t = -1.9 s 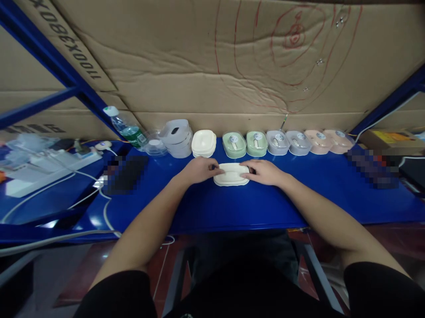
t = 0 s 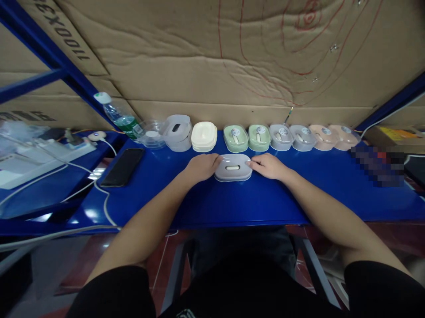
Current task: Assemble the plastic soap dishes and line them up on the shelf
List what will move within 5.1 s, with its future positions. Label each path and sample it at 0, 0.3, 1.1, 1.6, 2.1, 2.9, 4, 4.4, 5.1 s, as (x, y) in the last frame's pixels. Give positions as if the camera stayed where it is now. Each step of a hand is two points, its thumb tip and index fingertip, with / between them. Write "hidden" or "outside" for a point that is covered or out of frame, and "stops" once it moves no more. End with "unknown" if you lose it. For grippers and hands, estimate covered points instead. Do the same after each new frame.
gray slotted soap dish tray: (233, 166) (233, 167) (232, 169) (232, 169) (232, 169) (233, 169) (284, 163) (282, 163) (315, 163)
clear soap dish lid: (152, 132) (152, 132) (155, 134) (174, 107) (232, 161) (233, 164) (282, 159) (282, 160) (315, 160)
left hand: (221, 157)/(218, 163) (222, 158)/(220, 159) (160, 141)/(155, 140) (154, 115)/(155, 121) (220, 146)/(219, 154) (223, 155)/(217, 163) (223, 155)/(219, 152) (221, 154)/(216, 149) (217, 152)/(211, 142)
right hand: (245, 163)/(258, 170) (245, 161)/(256, 171) (244, 165)/(255, 171) (245, 161)/(247, 154) (241, 177)/(242, 147) (243, 179)/(236, 152) (240, 174)/(244, 170) (234, 172)/(234, 161) (289, 135)/(287, 138)

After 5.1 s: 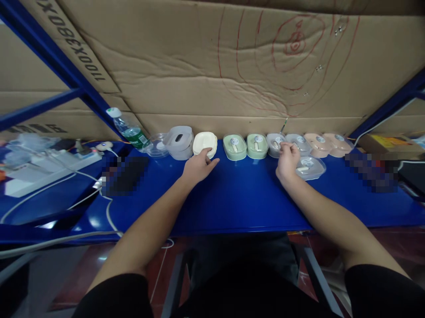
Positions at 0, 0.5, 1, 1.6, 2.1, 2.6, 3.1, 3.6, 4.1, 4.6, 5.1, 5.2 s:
gray slotted soap dish tray: (309, 169) (328, 169) (322, 168) stops
clear soap dish lid: (309, 166) (328, 166) (322, 166) stops
cream soap dish base: (205, 143) (205, 144) (230, 150) (234, 176) stops
gray slotted soap dish tray: (180, 140) (180, 140) (180, 140) (180, 140) (177, 135) (227, 155) (236, 166) (235, 173) stops
clear soap dish lid: (158, 145) (158, 145) (158, 145) (158, 145) (158, 145) (158, 145) (158, 145) (158, 145) (158, 145) (161, 144) (182, 116) (214, 136)
left hand: (216, 160)/(211, 150) (206, 157)/(206, 151) (223, 169)/(217, 161) (199, 149)/(197, 146) (183, 143)/(178, 141) (219, 167)/(210, 159) (229, 166)/(227, 155) (227, 165)/(228, 169) (200, 147)/(201, 147) (164, 152)/(164, 151) (175, 131)/(169, 134) (197, 140)/(196, 140)
right hand: (284, 143)/(283, 146) (308, 134)/(308, 138) (261, 149)/(261, 139) (247, 174)/(246, 167) (247, 174)/(246, 168) (248, 165)/(253, 149) (247, 163)/(262, 171) (243, 172)/(257, 182) (244, 172)/(257, 181) (243, 171)/(256, 181) (245, 167)/(254, 152) (245, 168)/(254, 140)

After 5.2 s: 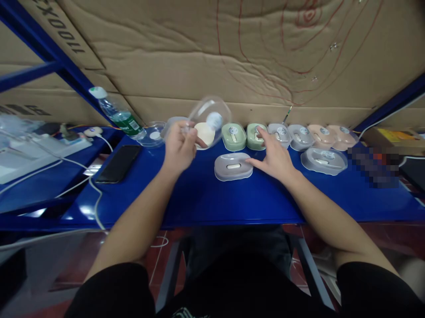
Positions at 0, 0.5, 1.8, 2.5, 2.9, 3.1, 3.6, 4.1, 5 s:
gray slotted soap dish tray: (234, 166) (235, 167) (262, 158) (289, 158) stops
clear soap dish lid: (209, 121) (234, 163) (262, 156) (289, 155) stops
cream soap dish base: (204, 135) (204, 135) (204, 135) (205, 135) (227, 156) (229, 166) (230, 166) (235, 177) (234, 178)
left hand: (192, 127)/(191, 127) (225, 152)/(223, 156) (216, 150)/(215, 145) (205, 151)/(206, 149) (212, 170)/(209, 170) (216, 179)/(214, 179) (214, 170)/(212, 171) (191, 141)/(186, 135) (180, 142)/(175, 138)
right hand: (243, 159)/(254, 129) (242, 176)/(236, 148) (245, 166)/(251, 165) (248, 164)/(254, 162) (248, 162)/(243, 143) (245, 170)/(237, 161) (244, 165)/(242, 160) (243, 168)/(242, 163) (243, 171)/(241, 165)

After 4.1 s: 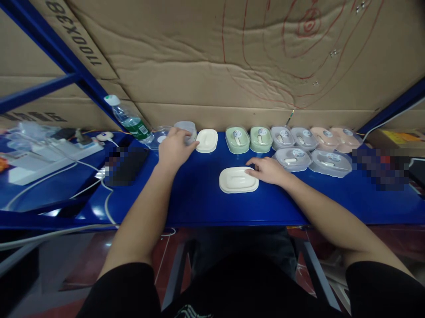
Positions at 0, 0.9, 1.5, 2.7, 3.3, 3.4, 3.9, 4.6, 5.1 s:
cream soap dish base: (239, 179) (239, 180) (234, 171) (234, 171) (234, 171) (234, 171) (234, 171) hidden hidden
gray slotted soap dish tray: (185, 132) (183, 135) (209, 134) (236, 171) stops
clear soap dish lid: (157, 138) (157, 138) (157, 138) (157, 138) (161, 137) (161, 136) (227, 143) (234, 165) (235, 166)
left hand: (196, 144)/(192, 139) (186, 146)/(181, 142) (189, 131)/(188, 129) (186, 139)/(188, 134) (160, 147)/(158, 145) (156, 140)/(153, 139) (211, 140)/(210, 144) (225, 152)/(225, 150) (224, 157)/(224, 165)
right hand: (247, 171)/(246, 166) (246, 173)/(245, 167) (246, 166)/(249, 143) (243, 186)/(237, 154) (244, 187)/(238, 156) (244, 187)/(238, 155) (243, 186)/(244, 146) (245, 174)/(246, 143) (245, 175)/(243, 150)

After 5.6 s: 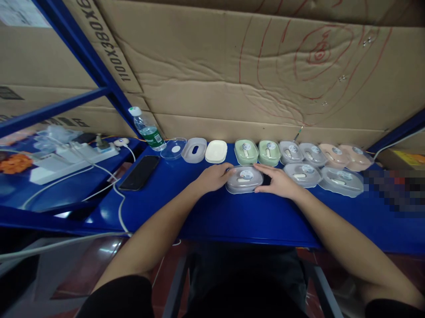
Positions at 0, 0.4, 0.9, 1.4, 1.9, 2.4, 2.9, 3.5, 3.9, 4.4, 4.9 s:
gray slotted soap dish tray: (244, 181) (244, 182) (270, 177) (286, 179) stops
clear soap dish lid: (244, 178) (244, 178) (271, 174) (286, 176) stops
cream soap dish base: (216, 151) (216, 151) (216, 151) (217, 153) (222, 172) (228, 183) (233, 190) (238, 192) (235, 195) stops
gray slotted soap dish tray: (195, 150) (195, 150) (195, 150) (195, 150) (195, 150) (195, 150) (196, 150) (229, 164) (232, 185) stops
left hand: (236, 169)/(234, 172) (237, 169)/(236, 176) (235, 172)/(234, 168) (227, 168)/(224, 162) (231, 191)/(230, 186) (227, 221)/(227, 211) (204, 163)/(199, 157) (220, 158)/(210, 161) (228, 177)/(211, 184) (230, 185)/(225, 179) (184, 158)/(178, 156)
right hand: (254, 192)/(251, 164) (250, 199)/(242, 175) (246, 208)/(238, 188) (248, 199)/(251, 194) (243, 208)/(235, 192) (241, 201)/(230, 185) (236, 204)/(237, 194) (243, 190)/(255, 157) (245, 199)/(240, 181) stops

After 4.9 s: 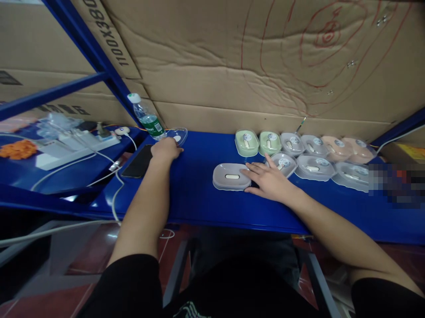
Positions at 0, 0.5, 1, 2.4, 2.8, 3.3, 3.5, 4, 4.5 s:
gray slotted soap dish tray: (232, 177) (232, 177) (232, 177) (233, 173) (232, 173) (232, 173) (232, 173) (232, 174) (223, 171)
clear soap dish lid: (175, 138) (224, 141) (232, 171) (232, 170) (232, 170) (231, 169) (231, 170) (231, 171) (222, 168)
left hand: (185, 148)/(178, 145) (215, 140)/(211, 134) (228, 157)/(228, 161) (225, 156)/(219, 165) (226, 157)/(221, 164) (228, 157)/(228, 162) (230, 162)/(228, 161) (229, 166)/(227, 161) (220, 167)/(219, 159)
right hand: (246, 188)/(240, 172) (249, 174)/(252, 144) (243, 187)/(242, 163) (245, 183)/(238, 171) (245, 183)/(237, 172) (245, 182)/(237, 171) (245, 182)/(238, 171) (245, 184)/(238, 172) (248, 175)/(241, 167)

